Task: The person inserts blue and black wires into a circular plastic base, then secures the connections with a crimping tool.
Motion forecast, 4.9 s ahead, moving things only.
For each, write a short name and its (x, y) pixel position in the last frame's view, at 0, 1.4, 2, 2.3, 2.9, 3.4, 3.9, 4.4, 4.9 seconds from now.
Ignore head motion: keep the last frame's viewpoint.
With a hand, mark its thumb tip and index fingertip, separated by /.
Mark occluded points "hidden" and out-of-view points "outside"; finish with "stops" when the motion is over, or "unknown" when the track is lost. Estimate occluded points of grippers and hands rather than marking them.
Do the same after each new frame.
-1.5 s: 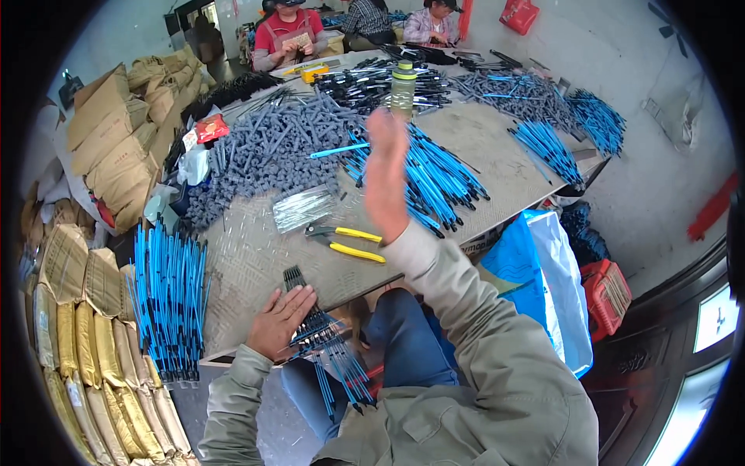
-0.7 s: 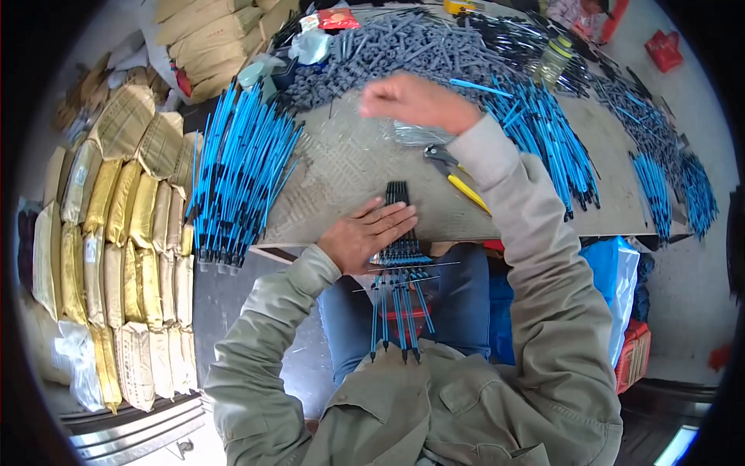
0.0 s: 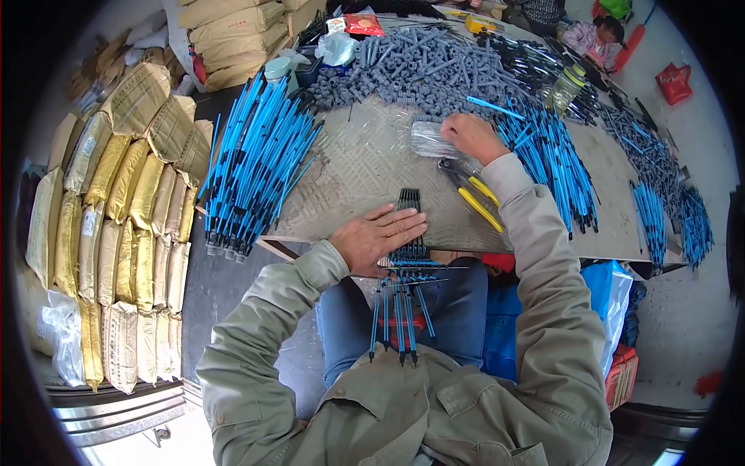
left hand: (379, 277)/(427, 224) (381, 276)/(427, 224) (384, 278)/(428, 223) (382, 279)/(426, 225) (401, 290)/(426, 232) (411, 288)/(431, 231) (412, 288)/(428, 231) unknown
right hand: (447, 132)/(450, 131) (437, 190)/(439, 184) (441, 192)/(434, 185) (427, 194)/(420, 185) (484, 197)/(488, 189) (459, 216)/(459, 215) (454, 217)/(457, 216) (457, 213)/(460, 212) (478, 210)/(475, 216)

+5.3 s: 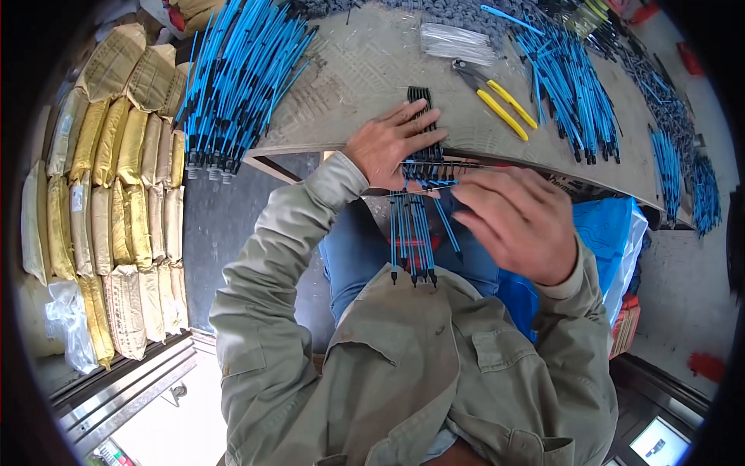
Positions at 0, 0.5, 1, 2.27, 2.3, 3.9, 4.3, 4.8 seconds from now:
bundle of blue and black ribs threaded on wire: (421, 184) (419, 176) (423, 201) (430, 175) (431, 174) (489, 217) (503, 200) (491, 222)
left hand: (426, 179)/(445, 129) (413, 179)/(436, 139) (425, 180)/(443, 132) (436, 170)/(443, 123) (438, 170)/(444, 123) (513, 220)/(533, 212) (517, 243)/(530, 245) (517, 214)/(521, 213)
right hand: (467, 221)/(469, 186) (409, 207)/(404, 179) (451, 188)/(450, 174) (425, 177)/(422, 129) (425, 174)/(422, 132) (493, 186)/(493, 176) (487, 182)/(489, 170) (494, 180)/(502, 158)

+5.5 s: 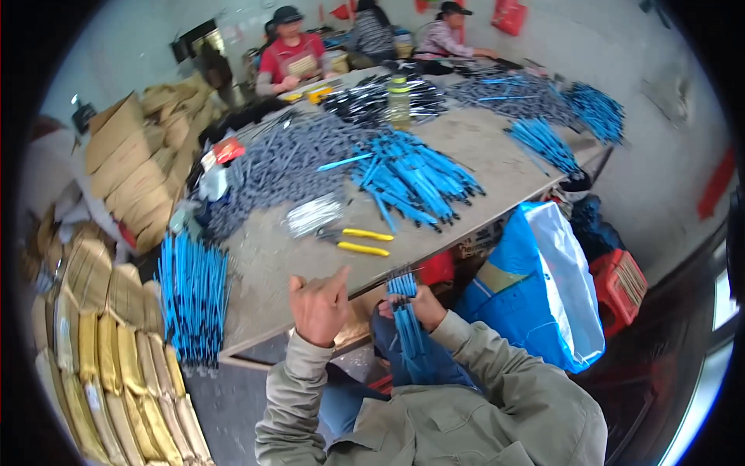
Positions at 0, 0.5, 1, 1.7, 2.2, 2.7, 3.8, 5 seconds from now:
bundle of blue and black ribs threaded on wire: (406, 317) (399, 323) (395, 323) (396, 318) (393, 322) (409, 316) (396, 330) (399, 325)
gray circular plastic hub: hidden hidden hidden hidden hidden (339, 243) (364, 298) (369, 297)
left hand: (335, 286)/(341, 264) (245, 147)/(228, 106) (277, 251)/(275, 231) (272, 198)/(269, 192) (267, 189)/(261, 187) (321, 233)/(333, 229) (351, 300)/(359, 289) (373, 315)/(360, 290)
right hand: (391, 295)/(386, 295) (386, 302)/(380, 301) (386, 303)/(380, 301) (383, 305)/(376, 310) (380, 310)/(374, 314) (397, 309)/(391, 314) (382, 326)/(373, 318) (384, 324)/(381, 319)

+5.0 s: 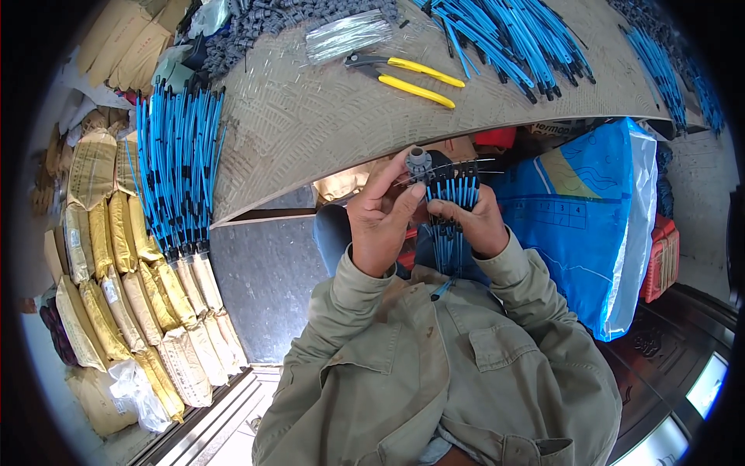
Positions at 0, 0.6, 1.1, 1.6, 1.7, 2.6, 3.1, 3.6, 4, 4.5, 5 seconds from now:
bundle of blue and black ribs threaded on wire: (449, 214) (446, 224) (445, 223) (448, 225) (449, 224) (446, 234) (445, 241) (444, 247) (433, 240) (443, 255) (446, 270)
gray circular plastic hub: (418, 163) (408, 172) (409, 170) (416, 174) (417, 173) (416, 195) (403, 207) (411, 217) (397, 217) (411, 242) (419, 268)
left hand: (418, 192)/(406, 151) (416, 192)/(400, 159) (407, 182)/(405, 155) (419, 191)/(412, 161) (421, 194)/(413, 163) (415, 212)/(415, 178) (389, 223)/(407, 190) (401, 238)/(413, 200) (388, 235)/(404, 201) (398, 258)/(421, 226) (398, 282)/(420, 249)
right hand: (430, 208)/(427, 198) (430, 214)/(421, 195) (429, 210)/(430, 176) (492, 181)/(488, 170) (499, 179)/(491, 174) (436, 221)/(439, 201) (429, 231)/(425, 203) (432, 252)/(432, 220) (426, 234)/(429, 216) (433, 263)/(425, 233) (439, 281)/(422, 254)

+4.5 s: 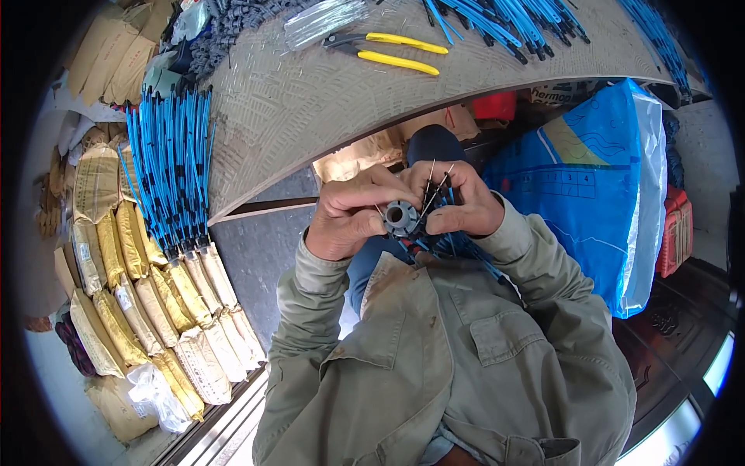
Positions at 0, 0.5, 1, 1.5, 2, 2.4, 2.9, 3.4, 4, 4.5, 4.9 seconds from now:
bundle of blue and black ribs threaded on wire: (435, 228) (440, 245) (454, 207) (422, 202) (418, 202) (418, 199) (413, 198) (412, 211) (417, 213) (416, 207) (409, 205)
gray circular plastic hub: (399, 217) (410, 245) (429, 181) (382, 185) (380, 179) (376, 172) (374, 174) (377, 180) (390, 191) (379, 192) (365, 189)
left hand: (384, 234)/(411, 199) (386, 260)/(410, 224) (429, 220)/(416, 162) (393, 201)/(381, 165) (390, 192)/(378, 165) (385, 187)/(381, 161) (380, 188)/(376, 160) (385, 197)/(373, 165) (395, 206)/(389, 169) (391, 207)/(382, 172) (377, 205)/(371, 173)
right hand: (425, 237)/(416, 207) (433, 257)/(414, 230) (426, 221)/(446, 196) (409, 211)/(423, 193) (413, 203)/(424, 188) (411, 199)/(406, 169) (407, 204)/(400, 177) (408, 204)/(405, 180) (411, 225)/(413, 196) (402, 221)/(404, 190) (405, 216)/(409, 195)

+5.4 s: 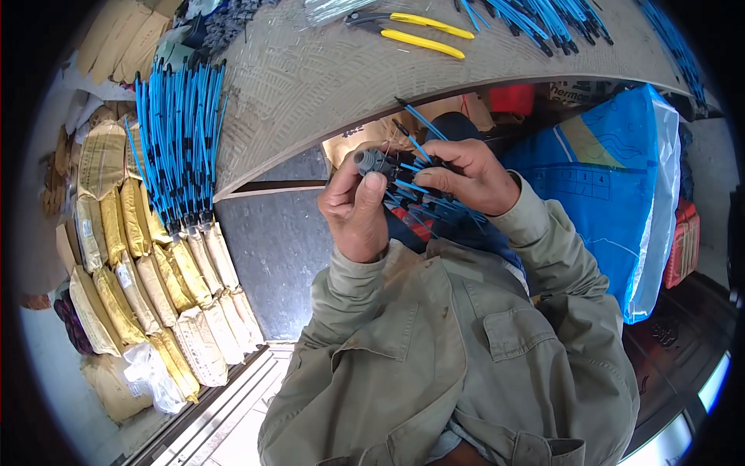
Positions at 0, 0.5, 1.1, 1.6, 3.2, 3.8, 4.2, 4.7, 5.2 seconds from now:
bundle of blue and black ribs threaded on wire: (421, 189) (420, 187) (414, 179) (407, 184) (436, 221) (419, 191) stops
gray circular plastic hub: (371, 162) (373, 161) (375, 140) (366, 153) (404, 196) (376, 162) (375, 146) (368, 150) (366, 154)
left hand: (380, 176)/(383, 147) (374, 172)/(376, 148) (378, 154)/(384, 137) (373, 164)/(380, 146) (410, 214)/(414, 175) (385, 175)/(386, 152) (382, 155)/(378, 135) (376, 159)/(374, 142) (375, 165)/(374, 152)
right hand: (419, 183)/(415, 176) (418, 182)/(418, 171) (417, 175)/(415, 170) (409, 179)/(411, 169) (441, 226)/(432, 194) (432, 213)/(434, 172) (460, 249)/(442, 223) (453, 204)/(452, 177) (448, 200)/(439, 175)

